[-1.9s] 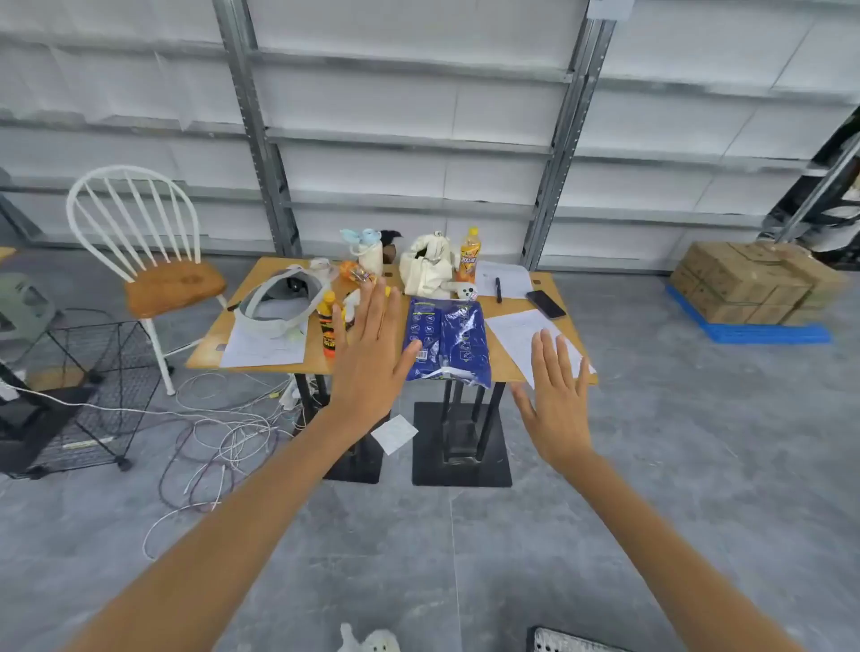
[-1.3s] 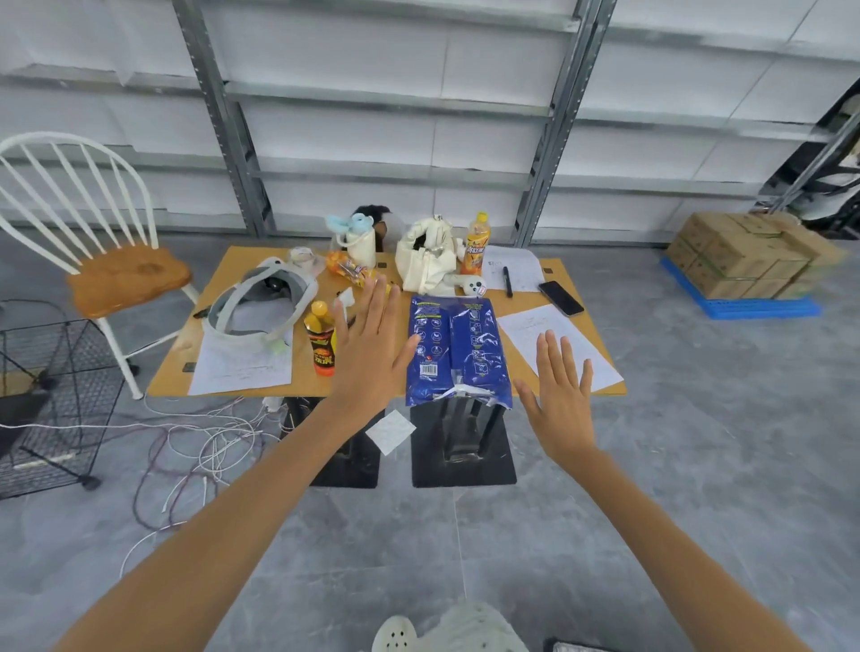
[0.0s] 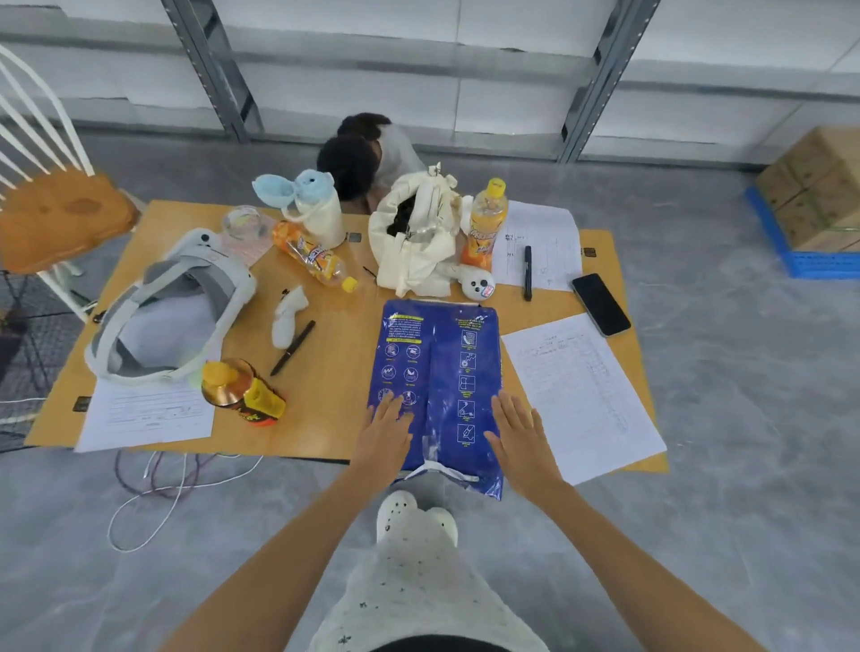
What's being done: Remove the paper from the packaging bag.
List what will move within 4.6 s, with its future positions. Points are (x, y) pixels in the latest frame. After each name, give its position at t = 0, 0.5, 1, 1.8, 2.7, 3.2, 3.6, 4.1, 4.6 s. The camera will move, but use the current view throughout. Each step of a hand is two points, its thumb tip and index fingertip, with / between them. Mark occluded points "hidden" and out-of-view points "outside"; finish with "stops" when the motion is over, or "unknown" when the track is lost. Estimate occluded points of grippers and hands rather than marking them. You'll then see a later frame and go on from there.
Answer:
left hand: (407, 428)/(410, 406) (427, 441)/(424, 443) (431, 445)/(424, 454) (364, 533)/(367, 550) (397, 483)/(387, 448) (397, 484)/(394, 426) (391, 462)/(394, 436) (354, 429)/(347, 425) (391, 502)/(401, 456)
right hand: (487, 430)/(496, 396) (482, 456)/(482, 421) (481, 461)/(482, 422) (463, 512)/(480, 445) (504, 457)/(498, 457) (480, 461)/(473, 448) (479, 457)/(472, 445) (474, 464)/(468, 440) (482, 514)/(467, 457)

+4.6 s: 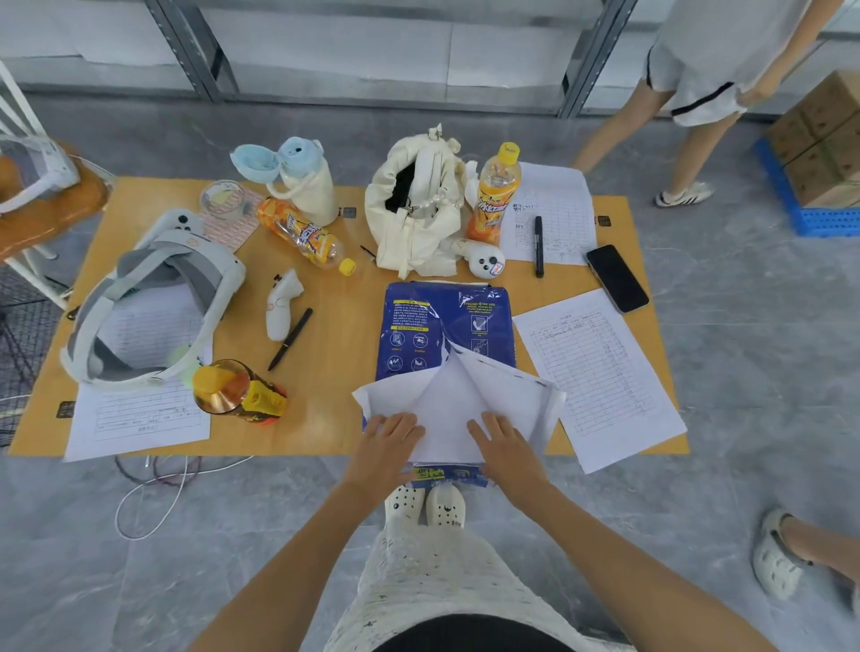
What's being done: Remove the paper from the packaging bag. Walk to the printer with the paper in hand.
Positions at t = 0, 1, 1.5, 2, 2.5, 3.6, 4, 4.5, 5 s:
blue paper packaging bag: (446, 376) (464, 514) (464, 514) (464, 514) (464, 514) (464, 514) hidden hidden hidden
stack of white paper: (446, 414) (495, 463) (532, 402) (536, 331) (547, 313) hidden hidden hidden hidden
left hand: (406, 501)/(414, 452) (417, 392)/(410, 403) (406, 230)/(382, 257) (400, 168)/(418, 173) (450, 282)/(442, 277) outside unknown
right hand: (501, 508)/(483, 449) (522, 413)/(520, 396) (521, 358)/(513, 338) (554, 298)/(550, 282) (553, 277)/(548, 266) (9, 546)/outside outside unknown

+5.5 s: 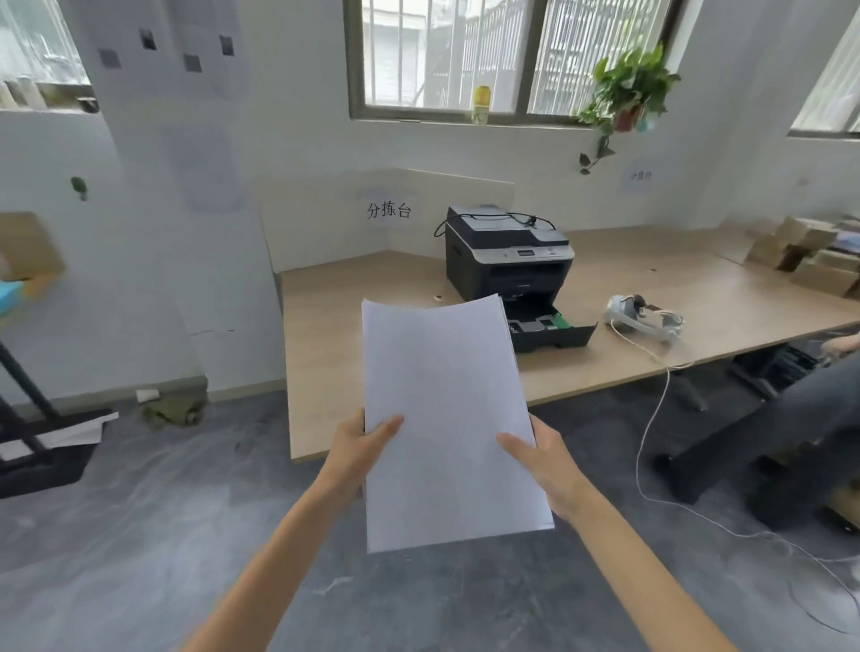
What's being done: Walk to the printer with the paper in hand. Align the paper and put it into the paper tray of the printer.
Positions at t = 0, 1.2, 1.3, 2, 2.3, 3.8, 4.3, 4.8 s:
stack of white paper: (449, 422) (415, 260) (415, 256) (412, 261) (413, 272) (406, 268) (406, 274) (405, 305)
left hand: (402, 412)/(403, 404) (394, 247)/(395, 247) (392, 246)/(397, 248) (394, 256)/(395, 269) (404, 274)/(402, 272) (361, 262)/(368, 263) (377, 275)/(375, 280) (377, 326)/(379, 322)
right hand: (496, 430)/(490, 412) (442, 273)/(441, 263) (442, 268)/(440, 263) (425, 250)/(423, 253) (420, 268)/(420, 266) (434, 266)/(431, 266) (434, 267)/(432, 267) (429, 288)/(430, 300)

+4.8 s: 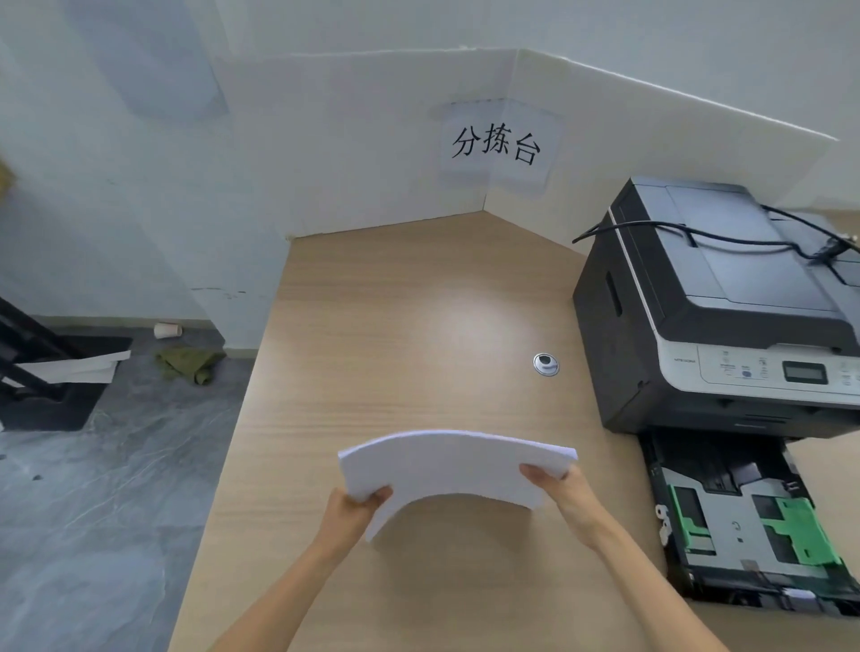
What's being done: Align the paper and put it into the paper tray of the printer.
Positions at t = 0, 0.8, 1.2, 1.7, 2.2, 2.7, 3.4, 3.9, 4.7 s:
stack of white paper: (454, 468) (457, 466) (480, 411) (467, 437) (440, 468) (438, 481) (606, 551) outside (838, 593)
left hand: (384, 494)/(387, 497) (379, 480)/(385, 460) (330, 412)/(364, 397) (390, 473)/(403, 439) (341, 480)/(363, 447) (342, 468)/(364, 447) (509, 516)/(541, 503) outside (781, 572)/(793, 569)
right hand: (520, 469)/(516, 460) (532, 463)/(523, 444) (551, 458)/(541, 422) (525, 490)/(523, 460) (577, 450)/(536, 460) (526, 467)/(513, 460) (713, 560)/(697, 549) outside outside

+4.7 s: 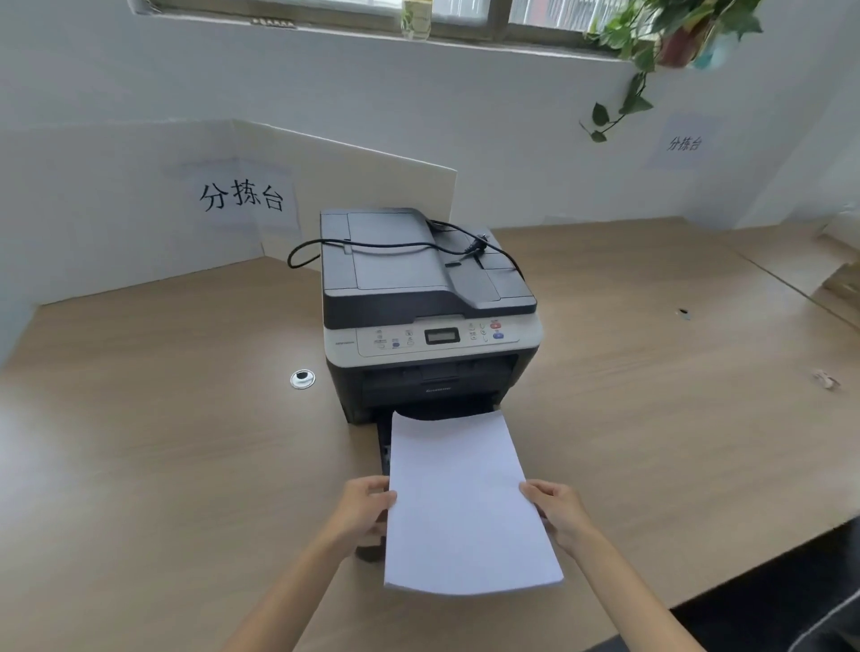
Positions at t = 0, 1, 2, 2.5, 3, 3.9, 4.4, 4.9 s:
stack of white paper: (462, 500) (461, 468) (447, 458) (447, 455) (446, 449) stops
black printer paper tray: (383, 492) (383, 492) (383, 492) (383, 492) (383, 492) (383, 492) (458, 445) (458, 446)
left hand: (395, 492)/(407, 487) (407, 476)/(402, 463) (393, 453)/(389, 443) (393, 450)/(386, 441) (395, 439)/(390, 432) (378, 499)/(385, 478) (381, 504)/(387, 478) (385, 500)/(392, 478)
right hand: (519, 491)/(512, 492) (509, 455)/(504, 458) (490, 429)/(489, 430) (491, 427)/(492, 427) (487, 420)/(484, 420) (529, 469)/(516, 454) (514, 476)/(511, 463) (516, 483)/(509, 471)

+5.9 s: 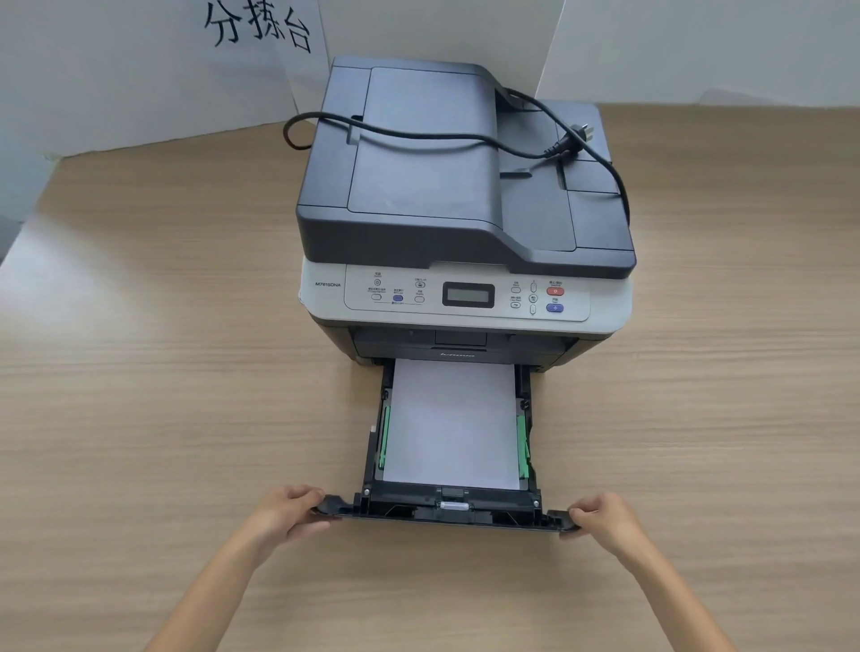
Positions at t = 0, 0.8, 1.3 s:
black printer paper tray: (453, 449) (456, 373) (454, 367)
left hand: (322, 498)/(328, 501) (361, 380)/(351, 336) (358, 373)/(347, 347)
right hand: (578, 519)/(561, 529) (543, 387)/(563, 349) (544, 378)/(559, 351)

